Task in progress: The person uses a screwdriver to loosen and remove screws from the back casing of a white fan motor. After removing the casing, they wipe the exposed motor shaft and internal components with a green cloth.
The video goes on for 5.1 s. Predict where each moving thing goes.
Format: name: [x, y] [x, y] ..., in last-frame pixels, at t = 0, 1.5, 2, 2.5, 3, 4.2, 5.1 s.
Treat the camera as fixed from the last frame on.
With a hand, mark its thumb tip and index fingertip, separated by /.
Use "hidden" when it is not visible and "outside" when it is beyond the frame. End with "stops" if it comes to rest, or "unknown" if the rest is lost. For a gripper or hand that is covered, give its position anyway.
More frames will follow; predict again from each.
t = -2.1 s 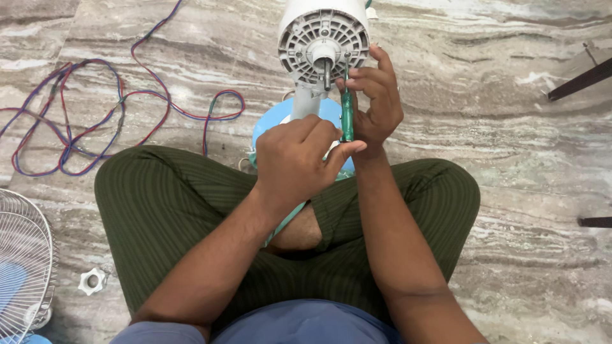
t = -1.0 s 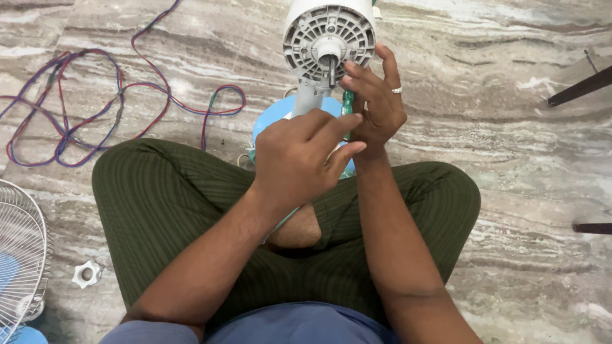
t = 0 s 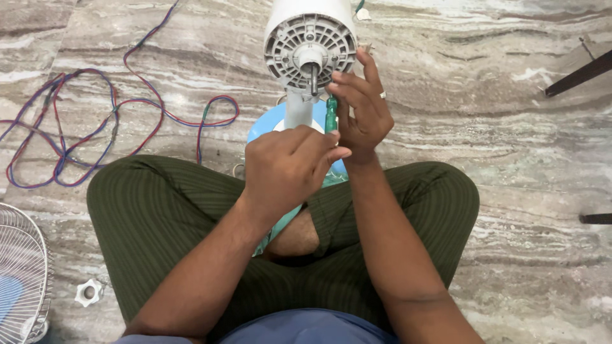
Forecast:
left hand: [351, 152]/[333, 139] [354, 157]/[316, 143] [349, 149]/[338, 133] [347, 156]/[345, 135] [356, 155]/[316, 138] [345, 150]/[301, 152] [353, 155]/[318, 141]

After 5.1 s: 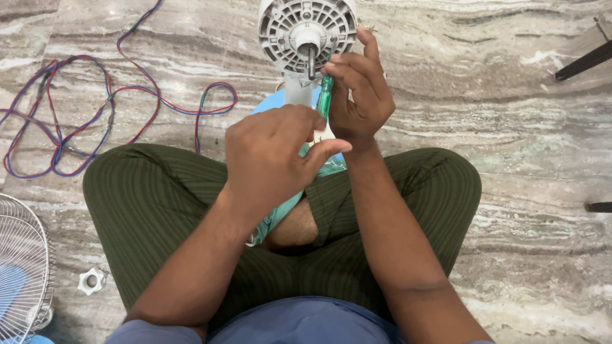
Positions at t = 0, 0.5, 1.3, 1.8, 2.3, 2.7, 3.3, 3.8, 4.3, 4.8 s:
green-handled screwdriver: [326, 92] [325, 93] [331, 93] [333, 94] [332, 92] [332, 93] [334, 89] [340, 94] stops
left hand: [355, 141]/[319, 127] [328, 117]/[302, 124] [331, 118]/[326, 125] [333, 119]/[328, 123] [334, 123]/[327, 125] [334, 124]/[327, 126] [347, 125]/[350, 110] [359, 139]/[326, 113] [345, 128]/[330, 124] [356, 131]/[344, 127]
right hand: [333, 66]/[329, 70] [317, 68]/[330, 71] [317, 67]/[334, 72] [319, 67]/[335, 72] [314, 70]/[331, 74] [315, 68]/[334, 73] [321, 65]/[336, 70] [323, 72]/[332, 66] [317, 61]/[336, 59] [317, 69]/[337, 71]

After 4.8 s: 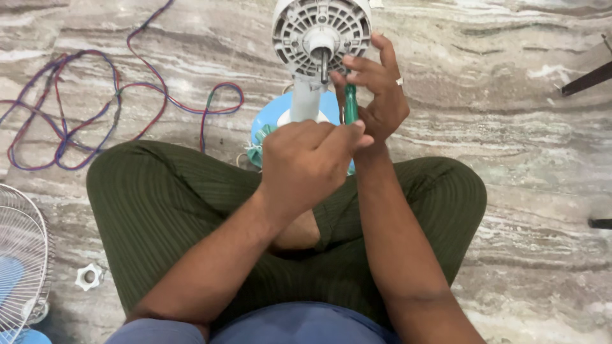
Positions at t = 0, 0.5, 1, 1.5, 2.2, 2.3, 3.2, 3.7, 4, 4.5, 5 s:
left hand: [368, 136]/[356, 132] [368, 135]/[352, 127] [362, 130]/[355, 115] [362, 146]/[355, 121] [350, 140]/[368, 127] [346, 135]/[360, 125] [357, 139]/[350, 138] [359, 136]/[353, 135] [363, 136]/[352, 134] [381, 144]/[344, 135] [369, 135]/[334, 124]
right hand: [329, 73]/[350, 76] [338, 79]/[345, 67] [337, 66]/[343, 68] [341, 67]/[352, 59] [346, 64]/[347, 63] [345, 66]/[346, 64] [345, 66]/[343, 70] [335, 67]/[345, 69] [337, 68]/[345, 69] [336, 71]/[348, 72] [334, 70]/[351, 65]

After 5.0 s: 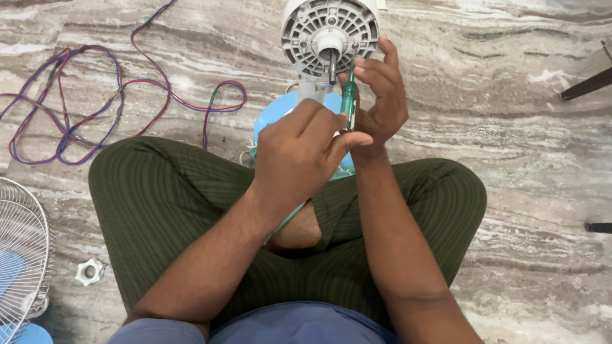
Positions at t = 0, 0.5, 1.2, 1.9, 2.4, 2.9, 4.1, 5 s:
left hand: [372, 140]/[338, 128] [354, 134]/[361, 114] [361, 137]/[361, 120] [346, 139]/[362, 124] [371, 140]/[345, 132] [364, 138]/[348, 127] [358, 143]/[354, 128] [357, 137]/[371, 130]
right hand: [338, 75]/[356, 70] [352, 78]/[357, 73] [344, 77]/[346, 71] [346, 74]/[352, 71] [330, 76]/[355, 77] [333, 78]/[355, 69] [355, 70]/[352, 72] [345, 70]/[357, 66]

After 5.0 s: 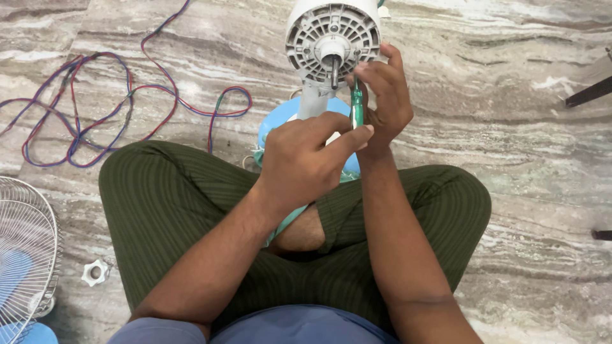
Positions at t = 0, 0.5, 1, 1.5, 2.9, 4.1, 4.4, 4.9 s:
left hand: [354, 139]/[368, 131] [367, 151]/[359, 131] [368, 153]/[324, 134] [355, 144]/[360, 131] [356, 143]/[357, 126] [357, 136]/[360, 130] [370, 149]/[342, 146] [371, 143]/[363, 137]

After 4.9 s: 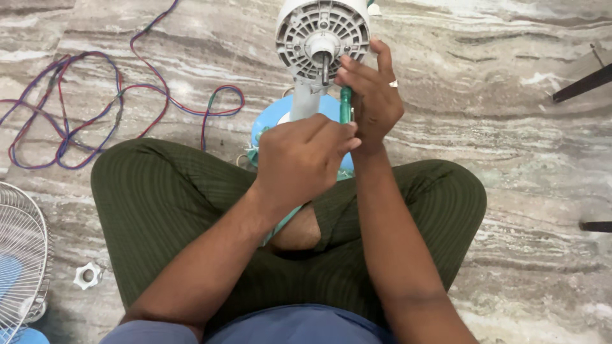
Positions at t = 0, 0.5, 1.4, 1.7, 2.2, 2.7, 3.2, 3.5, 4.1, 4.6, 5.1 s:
left hand: [360, 139]/[351, 133] [353, 140]/[359, 126] [355, 152]/[352, 125] [352, 138]/[332, 138] [343, 140]/[357, 125] [346, 141]/[327, 134] [347, 140]/[329, 135] [357, 146]/[317, 142] [352, 144]/[326, 137] [344, 138]/[331, 134] [345, 148]/[345, 132]
right hand: [339, 76]/[341, 73] [325, 84]/[330, 72] [334, 72]/[342, 74] [337, 69]/[340, 68] [332, 75]/[340, 72] [325, 74]/[344, 75] [337, 72]/[336, 74] [331, 71]/[340, 75] [324, 76]/[338, 76] [335, 71]/[337, 68] [334, 74]/[342, 74]

